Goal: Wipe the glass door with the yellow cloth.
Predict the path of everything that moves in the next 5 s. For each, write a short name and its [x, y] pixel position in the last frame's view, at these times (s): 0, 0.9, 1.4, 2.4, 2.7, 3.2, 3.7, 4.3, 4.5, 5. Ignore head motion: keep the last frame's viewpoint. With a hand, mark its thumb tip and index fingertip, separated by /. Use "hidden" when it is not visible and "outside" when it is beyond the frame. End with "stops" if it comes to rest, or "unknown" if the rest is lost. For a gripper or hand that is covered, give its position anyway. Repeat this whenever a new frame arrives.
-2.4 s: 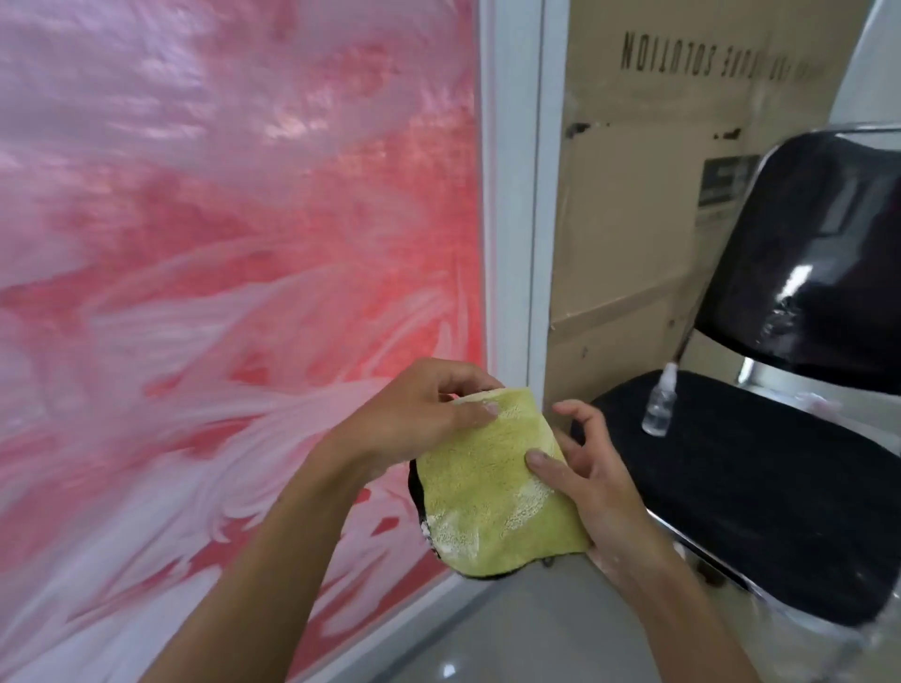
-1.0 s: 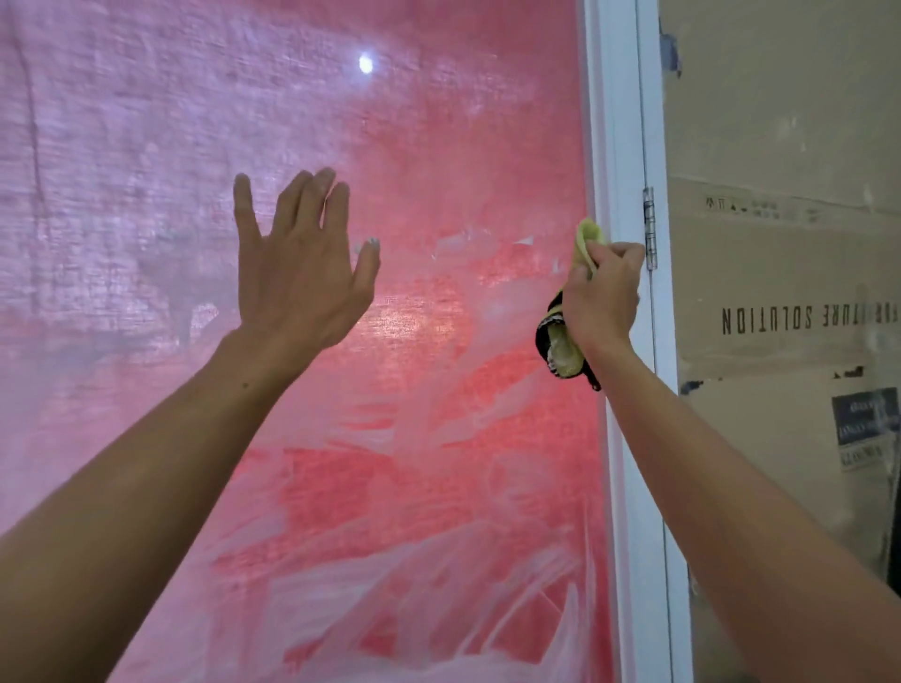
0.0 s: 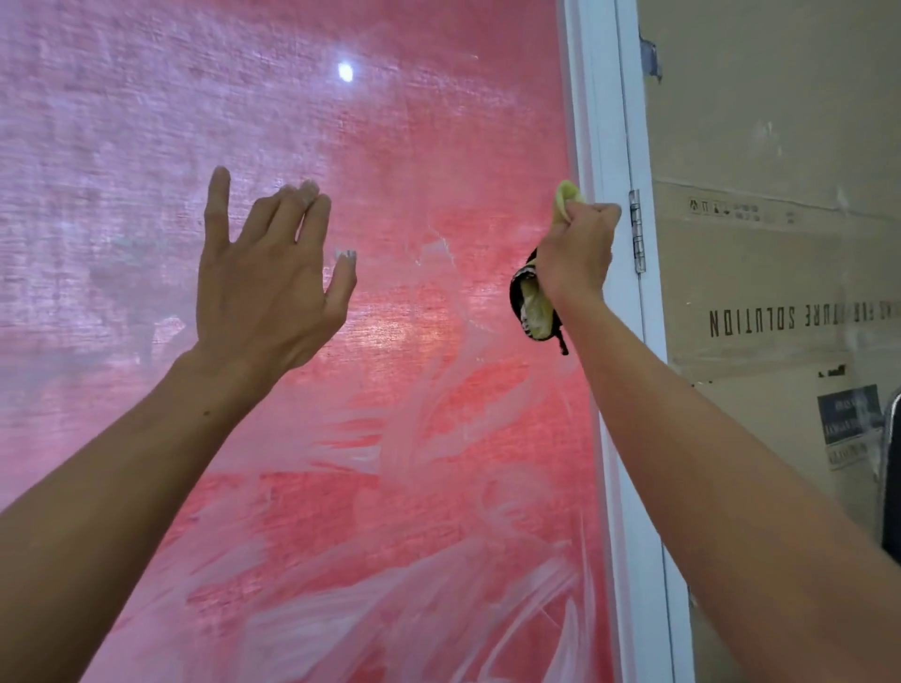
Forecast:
yellow cloth with black trim: [541, 282] [419, 193] [453, 179] [301, 234] [212, 240] [152, 237] [279, 163] [285, 133] [189, 96] [147, 101]
left hand: [341, 248]/[308, 196] [332, 242]/[310, 202] [288, 238]/[300, 194] outside outside outside outside outside outside outside
right hand: [576, 225]/[563, 220] [441, 211]/[410, 168] [470, 205]/[456, 169] [330, 274]/[289, 217] [256, 291]/[205, 227] [200, 293]/[137, 218] [288, 215]/[281, 151] [297, 167]/[295, 125] [213, 132]/[192, 81] [172, 132]/[152, 85]

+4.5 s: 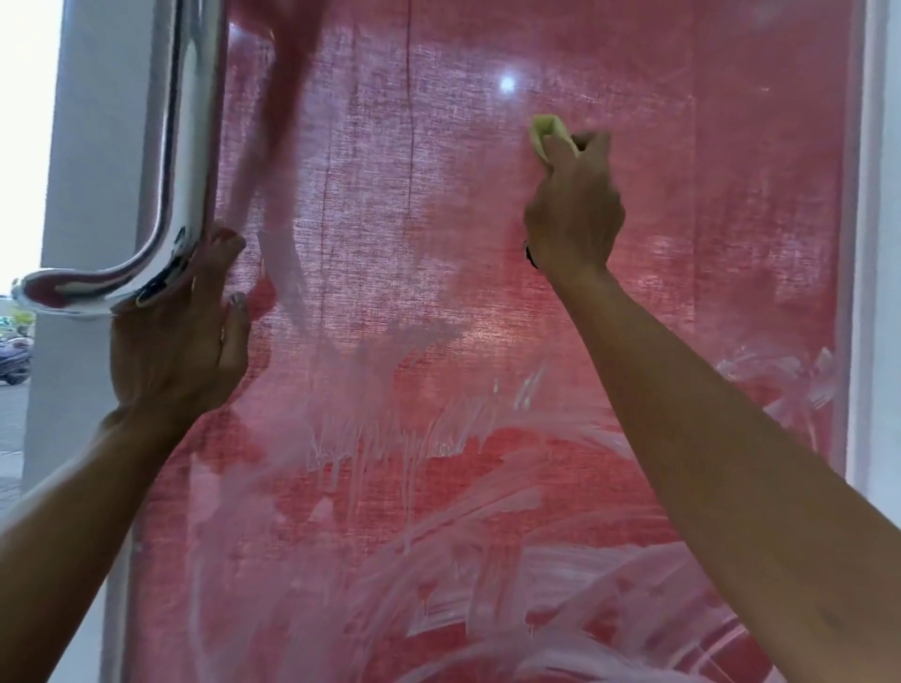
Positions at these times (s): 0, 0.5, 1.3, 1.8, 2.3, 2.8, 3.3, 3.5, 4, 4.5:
yellow cloth with black trim: [549, 141] [523, 145] [378, 283] [397, 270] [407, 242] [314, 149] [269, 257] [266, 239] [316, 270] [266, 435]
left hand: [236, 296]/[229, 236] [235, 298]/[231, 239] [232, 384]/[225, 331] [226, 383]/[221, 335] [225, 381]/[220, 335] [228, 380]/[219, 335] [222, 380]/[203, 337] [216, 378]/[198, 336] [212, 386]/[207, 342] [190, 376]/[213, 347]
right hand: [562, 167]/[551, 129] [537, 169]/[526, 133] [403, 291]/[360, 265] [431, 291]/[396, 262] [436, 269]/[399, 234] [366, 177]/[308, 145] [323, 256]/[264, 253] [313, 244]/[245, 215] [370, 286]/[324, 267] [290, 422]/[279, 414]

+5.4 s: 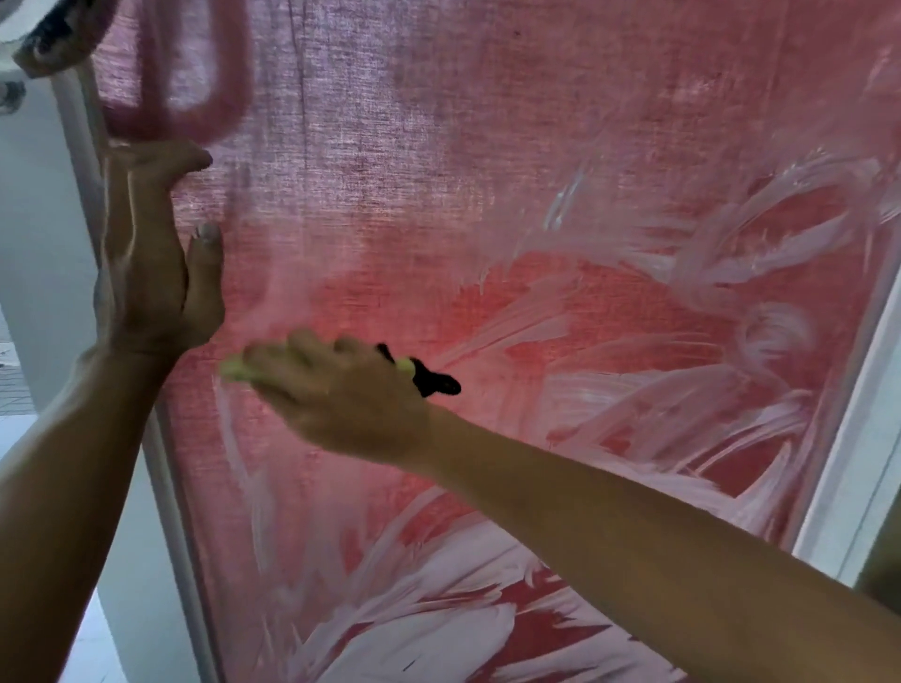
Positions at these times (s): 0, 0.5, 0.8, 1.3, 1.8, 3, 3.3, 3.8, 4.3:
yellow cloth with black trim: [246, 370] [393, 288] [409, 281] [304, 355] [359, 412] [358, 353] [235, 361] [377, 412] [477, 498]
right hand: [287, 344]/[272, 336] [425, 311]/[396, 275] [425, 317]/[408, 267] [303, 392]/[307, 334] [358, 422]/[369, 366] [345, 380]/[351, 323] [210, 389]/[199, 341] [404, 378]/[403, 332] [510, 447]/[502, 424]

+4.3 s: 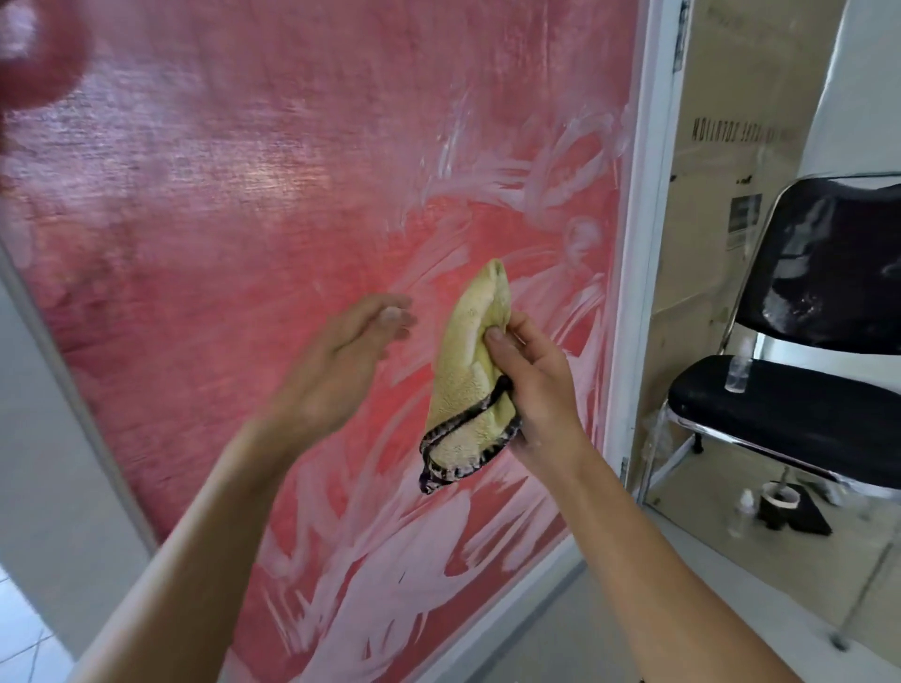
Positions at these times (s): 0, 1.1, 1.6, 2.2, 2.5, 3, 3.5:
yellow cloth with black trim: [469, 380] [552, 547] [525, 546] [511, 543] [525, 526] [496, 520] [487, 524]
left hand: [397, 305]/[421, 310] [553, 511]/[534, 507] [513, 493]/[520, 492] [521, 489]/[520, 478] [492, 517]/[478, 518] [451, 459]/[446, 464] [420, 466]/[447, 478]
right hand: [481, 337]/[473, 322] [596, 505]/[586, 487] [579, 519]/[571, 492] [535, 501]/[525, 502] [545, 480]/[533, 481] [500, 502]/[493, 488] [485, 503]/[480, 489]

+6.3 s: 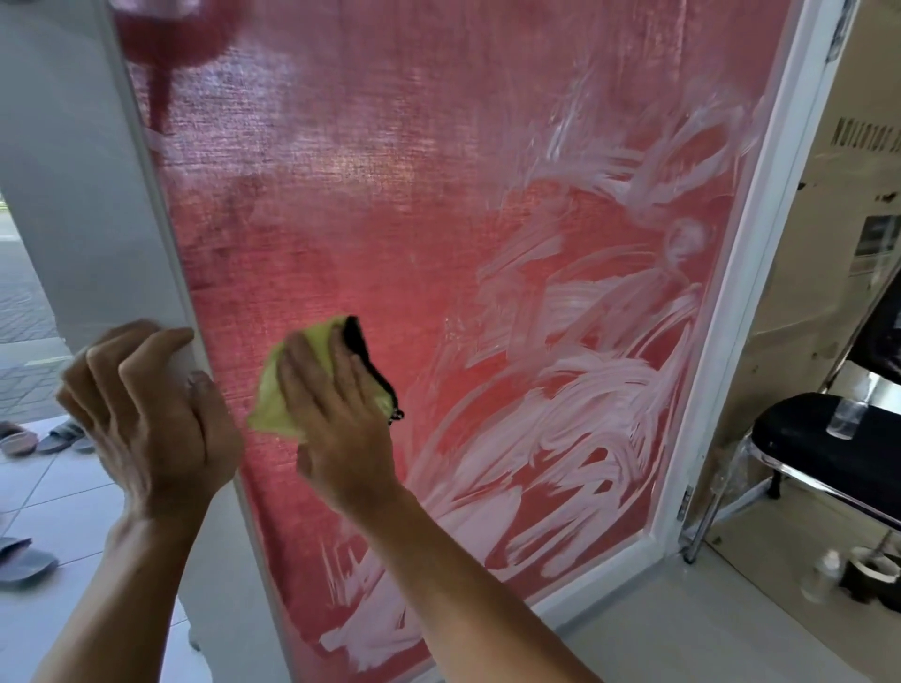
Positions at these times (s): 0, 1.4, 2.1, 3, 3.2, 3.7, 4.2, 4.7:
yellow cloth with black trim: [324, 377] [376, 292] [582, 254] [781, 116] [764, 110] [758, 109] [739, 84] [738, 94]
left hand: [182, 376]/[169, 346] [298, 194]/[294, 166] [432, 118]/[438, 119] [668, 14]/outside [676, 10]/outside outside outside outside
right hand: [310, 406]/[297, 345] [372, 325]/[347, 264] [582, 266]/[611, 202] [778, 128]/[794, 75] [766, 137]/[773, 80] [757, 137]/[771, 81] [737, 114]/[753, 55] [736, 130]/[754, 69]

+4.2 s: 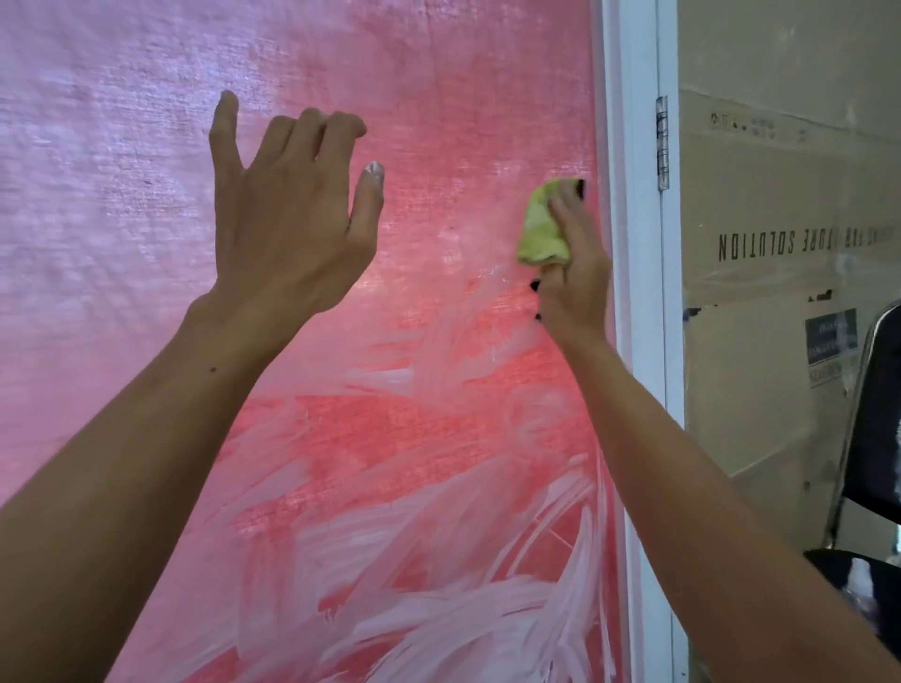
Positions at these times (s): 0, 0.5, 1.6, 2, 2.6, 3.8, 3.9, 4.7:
yellow cloth with black trim: [546, 230] [548, 240] [490, 291] [457, 396] [524, 323] [411, 224] [435, 258] [381, 245]
left hand: [364, 162]/[347, 137] [279, 122]/[278, 88] [139, 139]/[168, 118] [132, 136]/[164, 117] [136, 138]/[164, 114] [142, 143]/[172, 122] [143, 146]/[175, 124] [153, 152]/[185, 136]
right hand: [555, 260]/[551, 199] [556, 278]/[558, 212] [502, 335]/[500, 260] [468, 401]/[452, 359] [534, 351]/[531, 288] [439, 244]/[407, 194] [462, 281]/[424, 224] [408, 293]/[387, 194]

